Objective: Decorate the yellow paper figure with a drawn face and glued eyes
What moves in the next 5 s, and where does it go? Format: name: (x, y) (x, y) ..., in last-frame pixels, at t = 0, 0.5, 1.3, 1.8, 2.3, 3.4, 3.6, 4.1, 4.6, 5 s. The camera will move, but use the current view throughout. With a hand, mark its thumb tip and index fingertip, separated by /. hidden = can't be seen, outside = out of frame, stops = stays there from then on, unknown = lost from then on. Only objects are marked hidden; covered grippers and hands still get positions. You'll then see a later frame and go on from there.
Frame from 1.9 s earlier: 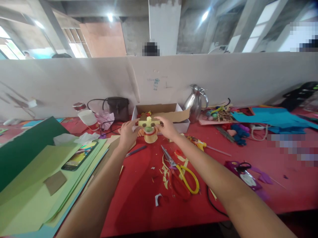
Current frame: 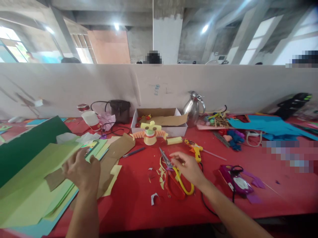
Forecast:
small red round piece: (175, 155) (175, 155) (175, 155) (175, 155) (175, 155) (175, 155) (175, 155) (175, 155) (177, 149) (169, 137)
left hand: (98, 152)/(93, 148) (130, 148)/(133, 136) (145, 127)/(147, 124) (144, 127)/(146, 124) (144, 125)/(145, 124) (144, 143)/(141, 137) (145, 136)/(143, 126) (147, 131)/(146, 123) (146, 129)/(146, 122) (144, 129)/(143, 124)
right hand: (172, 159)/(170, 157) (171, 150)/(170, 151) (155, 129)/(153, 126) (154, 127)/(153, 127) (156, 125)/(155, 122) (156, 128)/(155, 123) (156, 127)/(155, 123) (174, 147)/(173, 146) (179, 149)/(174, 148) (170, 138)/(166, 139)

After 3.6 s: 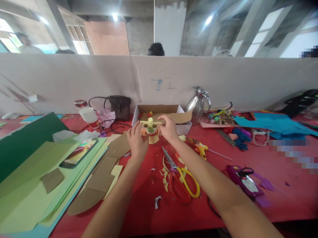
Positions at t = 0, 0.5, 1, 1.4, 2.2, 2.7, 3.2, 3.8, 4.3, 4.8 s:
small red round piece: hidden (181, 154) (182, 148) (174, 136) (162, 131) (165, 117) (151, 116) stops
left hand: (147, 135)/(145, 124) (150, 130)/(149, 121) (148, 127)/(149, 120) (147, 127)/(146, 121) (140, 137)/(138, 131) (155, 124)/(154, 118) (151, 124)/(150, 122) stops
right hand: (160, 125)/(158, 120) (179, 146)/(177, 145) (183, 149)/(178, 147) (175, 137)/(171, 138) (163, 129)/(164, 131) (166, 117)/(166, 114) (153, 116)/(149, 113) (154, 114)/(151, 112) (152, 115)/(151, 118) (151, 112)/(150, 115)

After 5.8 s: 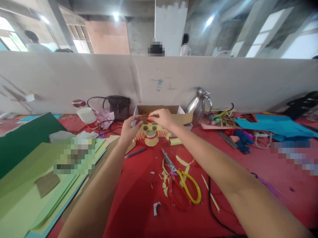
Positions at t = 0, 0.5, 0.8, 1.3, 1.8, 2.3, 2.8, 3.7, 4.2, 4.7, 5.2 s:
small red round piece: (150, 118) (150, 116) (167, 113) (175, 138) (181, 157) stops
yellow hot glue gun: (205, 151) (205, 151) (205, 151) (205, 151) (204, 151) (208, 149) (192, 118) (162, 114) stops
left hand: (142, 121)/(143, 117) (147, 129)/(147, 120) (147, 129)/(147, 121) (146, 125)/(147, 122) (151, 128)/(149, 121) (147, 128)/(146, 124) (148, 129)/(149, 125) stops
right hand: (149, 118)/(147, 119) (150, 113)/(149, 115) (169, 112)/(166, 113) (181, 154)/(179, 156) (203, 154)/(207, 152) (204, 154)/(205, 155) (185, 131)/(185, 123) (161, 119)/(163, 126) stops

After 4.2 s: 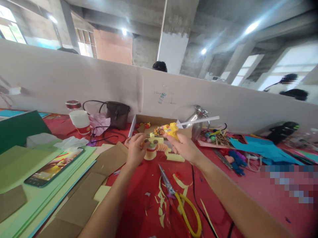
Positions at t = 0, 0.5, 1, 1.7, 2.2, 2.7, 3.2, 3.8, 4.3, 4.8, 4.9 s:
small red round piece: (178, 176) (178, 176) (178, 176) (178, 176) (179, 174) (156, 128) (163, 125) (162, 123) (153, 129) (152, 132) (152, 132)
yellow hot glue gun: (171, 130) (170, 129) (170, 129) (209, 160) (208, 171) hidden hidden hidden hidden hidden hidden
right hand: (166, 135)/(165, 140) (165, 135)/(166, 142) (165, 135)/(166, 141) (202, 158)/(203, 162) (179, 176)/(179, 174) (158, 127)/(154, 125) (163, 122)/(161, 121) (162, 123)/(162, 122) (153, 131)/(152, 129) (152, 133)/(151, 131) (152, 133)/(150, 131)

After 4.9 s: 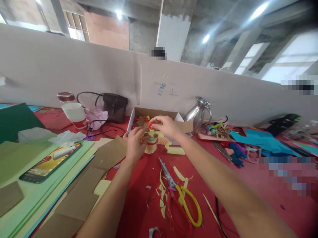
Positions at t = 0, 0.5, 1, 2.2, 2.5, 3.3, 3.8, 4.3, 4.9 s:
small red round piece: (151, 126) (151, 126) (151, 123) (152, 125) (152, 123) (153, 125) (153, 122) (155, 122) (157, 123)
right hand: (152, 126)/(149, 125) (151, 126)/(148, 124) (153, 122)/(150, 118) (156, 126)/(154, 128) (156, 125)/(152, 121) (156, 126)/(150, 122) (157, 123)/(150, 119) (157, 122)/(151, 117) (162, 121)/(156, 117)

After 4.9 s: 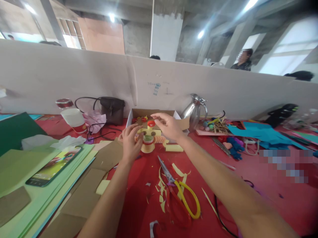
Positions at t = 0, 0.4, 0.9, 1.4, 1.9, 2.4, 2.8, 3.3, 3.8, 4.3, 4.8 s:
right hand: (156, 121)/(150, 117) (152, 123)/(146, 118) (148, 124)/(143, 120) (150, 124)/(145, 121) (150, 124)/(145, 119) (150, 124)/(146, 119) (152, 125)/(148, 118) (153, 125)/(148, 118) (154, 130)/(148, 121) (149, 125)/(144, 121) (158, 125)/(153, 122)

